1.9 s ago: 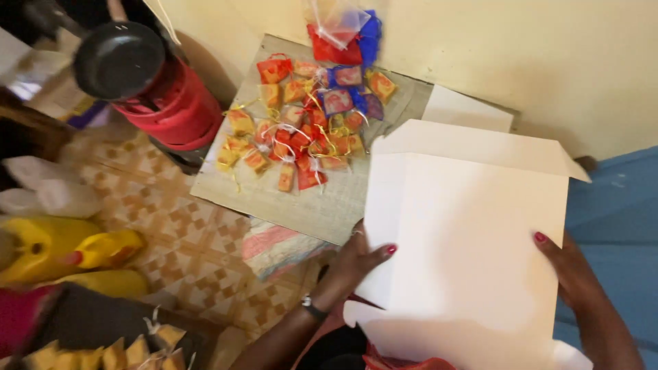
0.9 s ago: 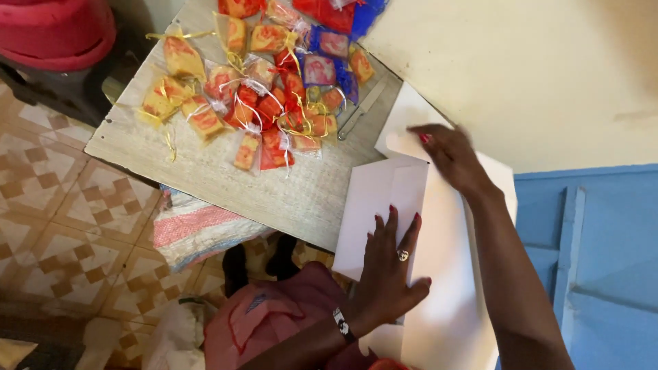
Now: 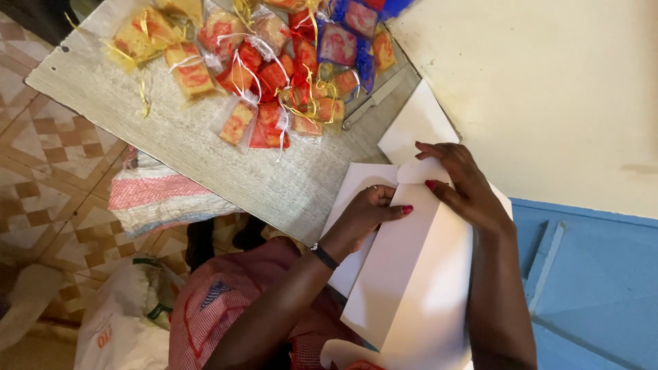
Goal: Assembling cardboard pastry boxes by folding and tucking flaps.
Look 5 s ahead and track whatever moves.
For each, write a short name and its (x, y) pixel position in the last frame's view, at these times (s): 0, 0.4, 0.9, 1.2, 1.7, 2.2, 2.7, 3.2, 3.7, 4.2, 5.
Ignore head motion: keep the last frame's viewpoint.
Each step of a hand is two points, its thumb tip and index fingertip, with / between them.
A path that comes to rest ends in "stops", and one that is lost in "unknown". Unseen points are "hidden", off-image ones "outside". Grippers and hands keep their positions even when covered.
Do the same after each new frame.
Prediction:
white cardboard pastry box: (424, 262) (418, 261) (421, 260) (421, 259) (423, 270) (426, 276) stops
left hand: (414, 210)/(410, 199) (412, 207)/(410, 202) (419, 201)/(410, 183) (420, 205)/(408, 173) (416, 209)/(401, 188) (420, 225)/(409, 196) (422, 232)/(426, 220) (422, 227)/(426, 220) (422, 228)/(426, 222) (430, 217)/(421, 223) (426, 206)/(420, 213)
right hand: (427, 182)/(419, 148) (428, 186)/(415, 171) (439, 191)/(412, 169) (443, 194)/(414, 181) (444, 217)/(425, 207) (448, 228)/(434, 217) (448, 229)/(431, 223) (447, 222)/(430, 224) (448, 222)/(432, 229) (459, 243)/(423, 221) (450, 221)/(428, 218)

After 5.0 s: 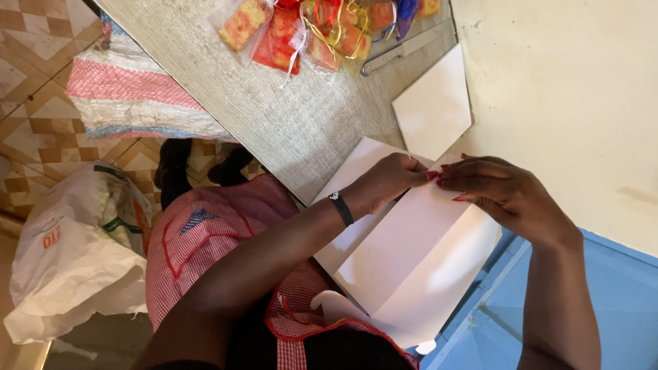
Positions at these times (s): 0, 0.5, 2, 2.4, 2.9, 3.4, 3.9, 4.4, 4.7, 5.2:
white cardboard pastry box: (414, 249) (416, 251) (417, 243) (420, 254) (410, 257) (402, 264) (435, 299) (431, 292) (450, 308) (440, 304)
left hand: (435, 176)/(426, 182) (441, 172)/(435, 185) (440, 177)/(439, 139) (457, 201)/(465, 157) (446, 182)/(473, 149) (476, 223)/(509, 184) (456, 299)/(471, 281) (468, 304)/(475, 297) (457, 310)/(485, 293) (457, 294)/(469, 287)
right hand: (465, 195)/(442, 187) (466, 207)/(443, 183) (482, 170)/(479, 147) (489, 175)/(475, 157) (491, 263)/(502, 259) (443, 307)/(431, 285) (418, 289)/(416, 269) (433, 248)/(424, 237) (459, 263)/(454, 250) (434, 272)/(434, 259)

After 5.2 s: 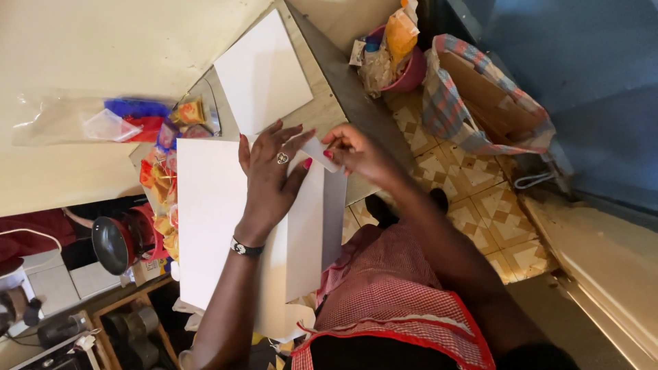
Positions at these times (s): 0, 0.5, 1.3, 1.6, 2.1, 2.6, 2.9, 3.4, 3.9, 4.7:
white cardboard pastry box: (262, 226) (263, 231) (264, 228) (265, 224) (269, 220) (276, 217) (280, 220) (280, 217) (278, 210) (275, 213)
left hand: (311, 162)/(312, 134) (293, 177)/(314, 144) (302, 174)/(308, 172) (317, 186)/(317, 175) (321, 183)/(319, 175) (317, 185)/(313, 177) (317, 190)/(312, 182) (315, 184)/(316, 178) (313, 181)/(314, 175) (317, 168)/(321, 168)
right hand: (329, 152)/(326, 140) (321, 176)/(316, 175) (319, 180)/(312, 186) (320, 182)/(313, 180) (313, 183)/(310, 181) (313, 181)/(308, 180) (312, 182)/(308, 180) (310, 184)/(305, 180) (309, 180)/(303, 178) (305, 180)/(298, 180)

